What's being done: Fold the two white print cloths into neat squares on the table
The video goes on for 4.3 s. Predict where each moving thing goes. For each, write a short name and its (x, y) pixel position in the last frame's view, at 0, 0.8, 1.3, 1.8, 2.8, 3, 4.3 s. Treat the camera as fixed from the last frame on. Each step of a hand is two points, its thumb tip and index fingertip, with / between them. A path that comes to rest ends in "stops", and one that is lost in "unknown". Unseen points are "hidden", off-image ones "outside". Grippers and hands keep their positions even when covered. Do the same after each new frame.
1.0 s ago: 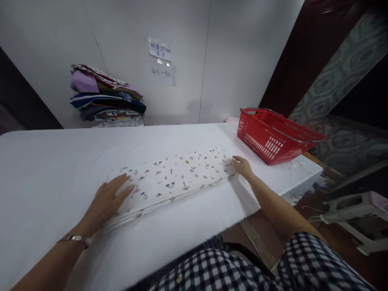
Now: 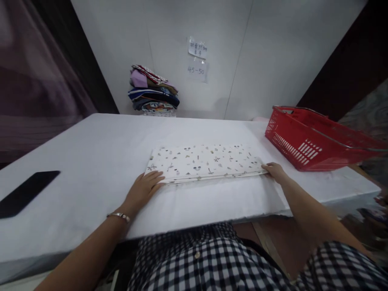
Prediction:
left hand: (162, 184)/(164, 178) (187, 178)/(187, 178) (195, 178)/(194, 177) (201, 175)/(199, 177) (190, 156)/(189, 158) (191, 152)/(191, 150) (221, 156)/(221, 150)
right hand: (261, 166)/(263, 165) (225, 174)/(221, 173) (225, 174)/(221, 171) (226, 175)/(221, 173) (218, 180)/(216, 181) (219, 180)/(215, 182) (217, 184)/(214, 186)

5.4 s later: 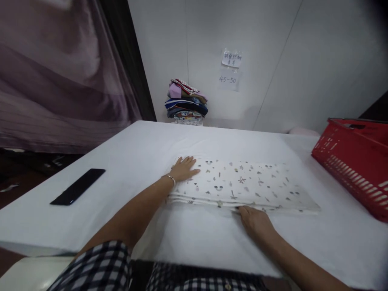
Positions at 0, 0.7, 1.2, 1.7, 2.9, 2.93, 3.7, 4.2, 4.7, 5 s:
left hand: (199, 168)/(197, 159) (190, 181)/(190, 170) (189, 180)/(189, 169) (263, 182)/(257, 174) (274, 188)/(271, 176) (272, 193)/(270, 180) (244, 203)/(254, 200) (253, 210)/(255, 203) (260, 204)/(257, 203) (262, 209)/(260, 204)
right hand: (246, 213)/(242, 215) (250, 215)/(248, 212) (277, 211)/(274, 211) (275, 211)/(269, 208) (277, 214)/(272, 212) (278, 214)/(272, 212) (316, 219)/(308, 210) (307, 209)/(298, 204) (302, 213)/(295, 205) (302, 208)/(294, 205)

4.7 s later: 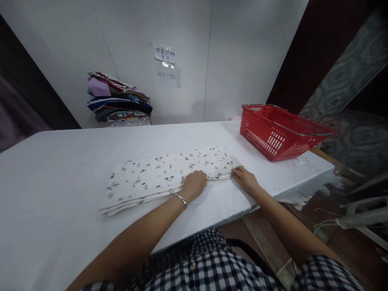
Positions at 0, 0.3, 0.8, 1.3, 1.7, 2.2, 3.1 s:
left hand: (206, 180)/(205, 181) (208, 183)/(207, 180) (208, 177)/(205, 179) (214, 178)/(216, 172) (214, 172)/(213, 173) (215, 174)/(214, 175) (215, 177)/(216, 178)
right hand: (235, 175)/(231, 171) (234, 172)/(230, 172) (234, 176)/(230, 171) (234, 171)/(232, 169) (229, 177)/(226, 176) (232, 177)/(230, 178) (232, 180)/(231, 183)

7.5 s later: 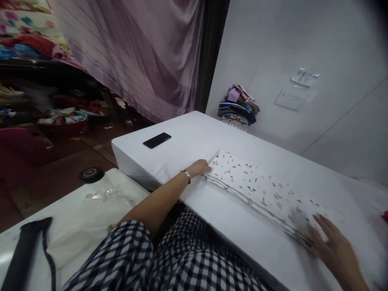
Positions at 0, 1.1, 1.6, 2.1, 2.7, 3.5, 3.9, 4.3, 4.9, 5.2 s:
right hand: (299, 219)/(298, 209) (226, 160)/(224, 161) (213, 169)/(207, 165) (210, 178)/(207, 167) (232, 159)/(235, 153) (216, 169)/(214, 162) (214, 172)/(212, 164) (225, 162)/(222, 158) (216, 172)/(212, 167) (217, 169)/(216, 168)

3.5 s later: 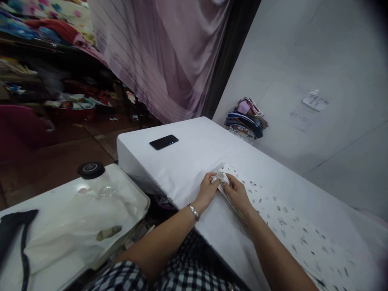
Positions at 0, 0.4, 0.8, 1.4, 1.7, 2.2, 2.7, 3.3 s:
white print cloth: (272, 218) (271, 217) (272, 219) (272, 220) (273, 221) (273, 222) (273, 223) (278, 225)
left hand: (218, 180)/(217, 175) (221, 183)/(215, 177) (215, 188)/(212, 179) (217, 186)/(212, 178) (216, 189)/(212, 178) (217, 184)/(211, 178) (215, 184)/(211, 178) (218, 181)/(212, 176)
right hand: (224, 183)/(222, 175) (222, 186)/(220, 176) (234, 177)/(230, 172) (223, 187)/(219, 179) (225, 183)/(223, 182) (218, 189)/(217, 187) (225, 188)/(223, 189) (221, 190)/(216, 186)

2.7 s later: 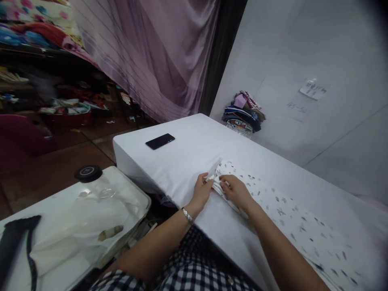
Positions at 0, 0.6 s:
right hand: (222, 182)/(221, 184) (218, 185)/(213, 181)

